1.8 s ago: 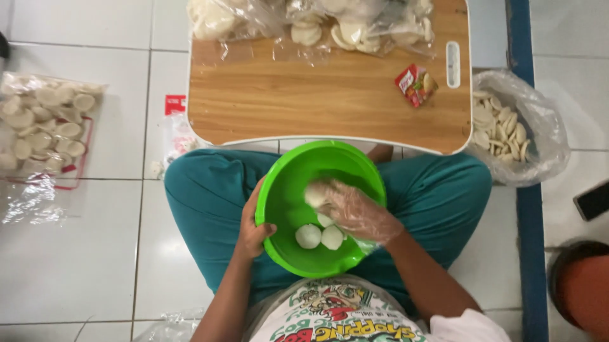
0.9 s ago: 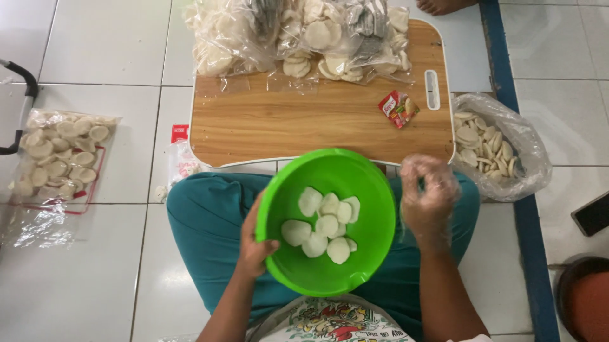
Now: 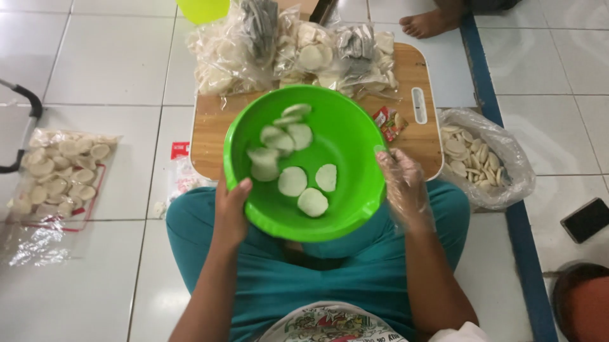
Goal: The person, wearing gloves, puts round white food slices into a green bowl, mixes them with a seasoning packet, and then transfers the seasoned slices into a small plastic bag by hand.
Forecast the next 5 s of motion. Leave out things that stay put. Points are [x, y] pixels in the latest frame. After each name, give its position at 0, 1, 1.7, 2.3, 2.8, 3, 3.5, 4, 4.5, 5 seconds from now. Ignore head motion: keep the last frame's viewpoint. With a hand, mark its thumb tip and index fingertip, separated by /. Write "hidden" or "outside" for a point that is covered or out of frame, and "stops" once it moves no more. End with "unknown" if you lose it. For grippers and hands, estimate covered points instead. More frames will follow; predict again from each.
green plastic bowl: [306, 163] [325, 145] [320, 144] [320, 142] [324, 138] [331, 120] [326, 123] [321, 138] [331, 98] [322, 101]
bunch of round white food slices: [290, 160] [328, 135] [323, 132] [322, 147] [330, 134] [344, 101] [336, 111] [330, 136] [332, 93] [323, 95]
left hand: [247, 182]/[244, 152] [251, 164]/[243, 140] [261, 152]/[260, 128] [259, 157]/[256, 131] [264, 150]/[267, 129] [265, 156]/[267, 136] [258, 147]/[266, 126] [266, 145]/[256, 121] [271, 131]/[261, 105] [264, 122]/[253, 95]
right hand: [384, 157]/[379, 167] [406, 148]/[402, 151] [406, 159]/[396, 148] [400, 151]/[394, 155] [398, 164]/[399, 148] [404, 165]/[416, 147] [402, 162]/[401, 145] [398, 169]/[387, 152] [411, 147]/[413, 124] [394, 142]/[392, 127]

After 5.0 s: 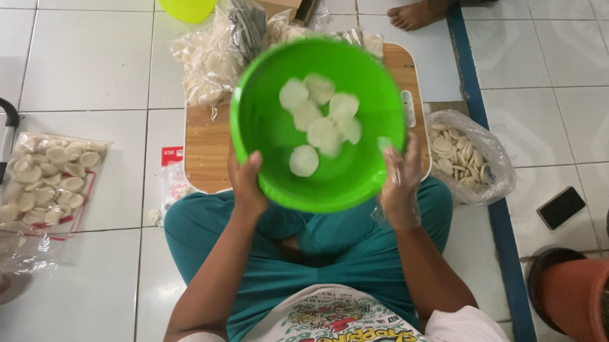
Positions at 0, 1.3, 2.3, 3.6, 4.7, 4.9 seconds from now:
green plastic bowl: [319, 124] [321, 113] [319, 112] [319, 103] [309, 215] [321, 221]
bunch of round white food slices: [320, 119] [317, 118] [328, 102] [319, 105] [311, 213] [314, 209]
left hand: [263, 150]/[250, 119] [261, 164]/[249, 130] [258, 160]/[260, 128] [265, 151]/[234, 122] [262, 243]/[259, 193] [270, 240]/[264, 194]
right hand: [388, 160]/[386, 147] [379, 145]/[397, 123] [373, 149]/[406, 128] [371, 140]/[397, 125] [317, 221]/[310, 196] [312, 198]/[303, 183]

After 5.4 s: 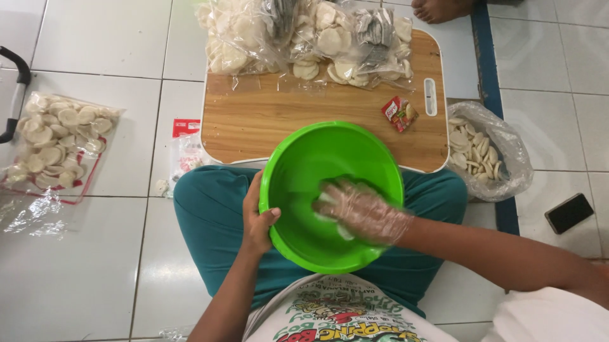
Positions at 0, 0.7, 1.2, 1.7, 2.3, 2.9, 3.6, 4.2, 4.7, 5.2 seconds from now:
green plastic bowl: [331, 197] [322, 223] [322, 214] [327, 211] [324, 212] [328, 212] [322, 210] stops
bunch of round white food slices: [338, 215] [326, 227] [307, 222] [321, 218] [326, 226] [327, 222] [323, 215] [324, 212] [320, 210] [311, 213]
left hand: [280, 210]/[277, 166] [274, 236]/[274, 195] [287, 226]/[287, 191] [288, 215]/[287, 183] [285, 216]/[286, 185] [291, 216]/[291, 183] [285, 214]/[287, 184] stops
right hand: [335, 214]/[316, 206] [336, 223]/[325, 214] [303, 237]/[309, 196] [318, 213]/[313, 195] [315, 226]/[317, 210] [326, 242]/[320, 207] [305, 243]/[294, 208] [324, 243]/[312, 200] [310, 205]/[312, 184] [303, 218]/[301, 201]

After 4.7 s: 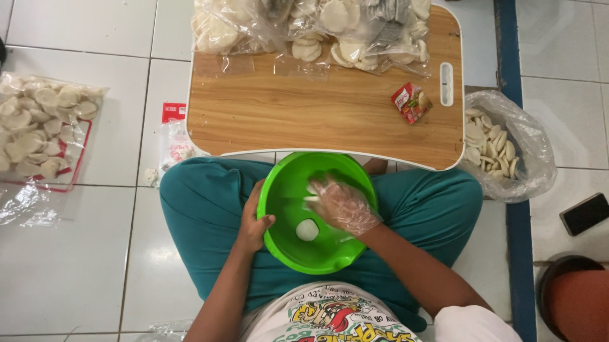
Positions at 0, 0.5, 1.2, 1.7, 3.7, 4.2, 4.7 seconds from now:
bunch of round white food slices: [316, 209] [306, 213] [313, 213] [296, 208] [317, 216] [319, 218] [318, 210]
right hand: [305, 204]/[308, 181] [297, 219]/[295, 200] [316, 220]/[310, 195] [284, 234]/[280, 194] [309, 242]/[310, 209] [314, 201]/[305, 186] [332, 215]/[322, 198]

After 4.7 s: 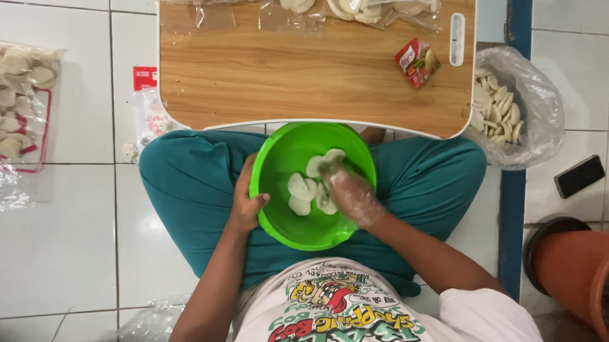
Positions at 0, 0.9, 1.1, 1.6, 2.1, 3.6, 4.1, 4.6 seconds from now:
bunch of round white food slices: [315, 183] [294, 181] [289, 181] [308, 195] [307, 196] [305, 186] [311, 190] [293, 182]
left hand: [270, 194]/[272, 155] [269, 196]/[270, 156] [267, 197]/[267, 158] [269, 197]/[271, 157] [270, 200]/[270, 159] [270, 197]/[270, 158] [270, 196]/[271, 157] [280, 220]/[281, 176]
right hand: [330, 188]/[319, 171] [287, 207]/[286, 175] [282, 210]/[279, 178] [303, 219]/[307, 181] [301, 190]/[313, 156] [302, 206]/[290, 173] [311, 213]/[301, 175] [293, 202]/[277, 184]

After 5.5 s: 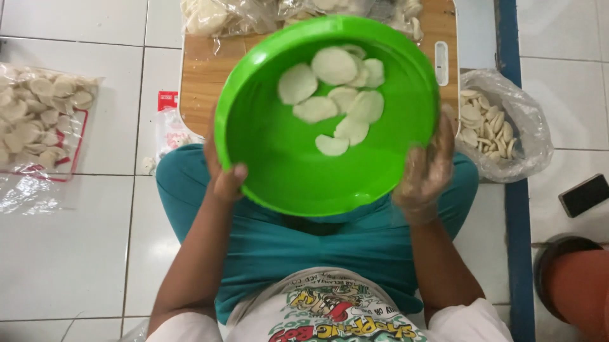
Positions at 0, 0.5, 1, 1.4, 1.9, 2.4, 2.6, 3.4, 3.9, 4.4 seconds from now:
green plastic bowl: [326, 116] [345, 94] [345, 93] [330, 117] [331, 116] [334, 86] stops
bunch of round white food slices: [335, 97] [355, 78] [347, 73] [325, 115] [328, 123] [336, 91] stops
left hand: [249, 164]/[225, 102] [262, 149]/[239, 83] [258, 152]/[230, 79] [261, 129]/[251, 82] [269, 101]/[267, 75] [225, 103]/[216, 84] [149, 151]/[171, 158] [165, 192]/[160, 185] [145, 176]/[151, 179] [152, 175]/[142, 173]
right hand: [412, 146]/[441, 113] [440, 133]/[472, 95] [412, 126]/[428, 92] [409, 124]/[436, 87] [399, 123]/[417, 90] [402, 144]/[427, 111] [388, 168]/[403, 143] [322, 182]/[319, 172] [331, 183]/[328, 176] [329, 186]/[325, 180]

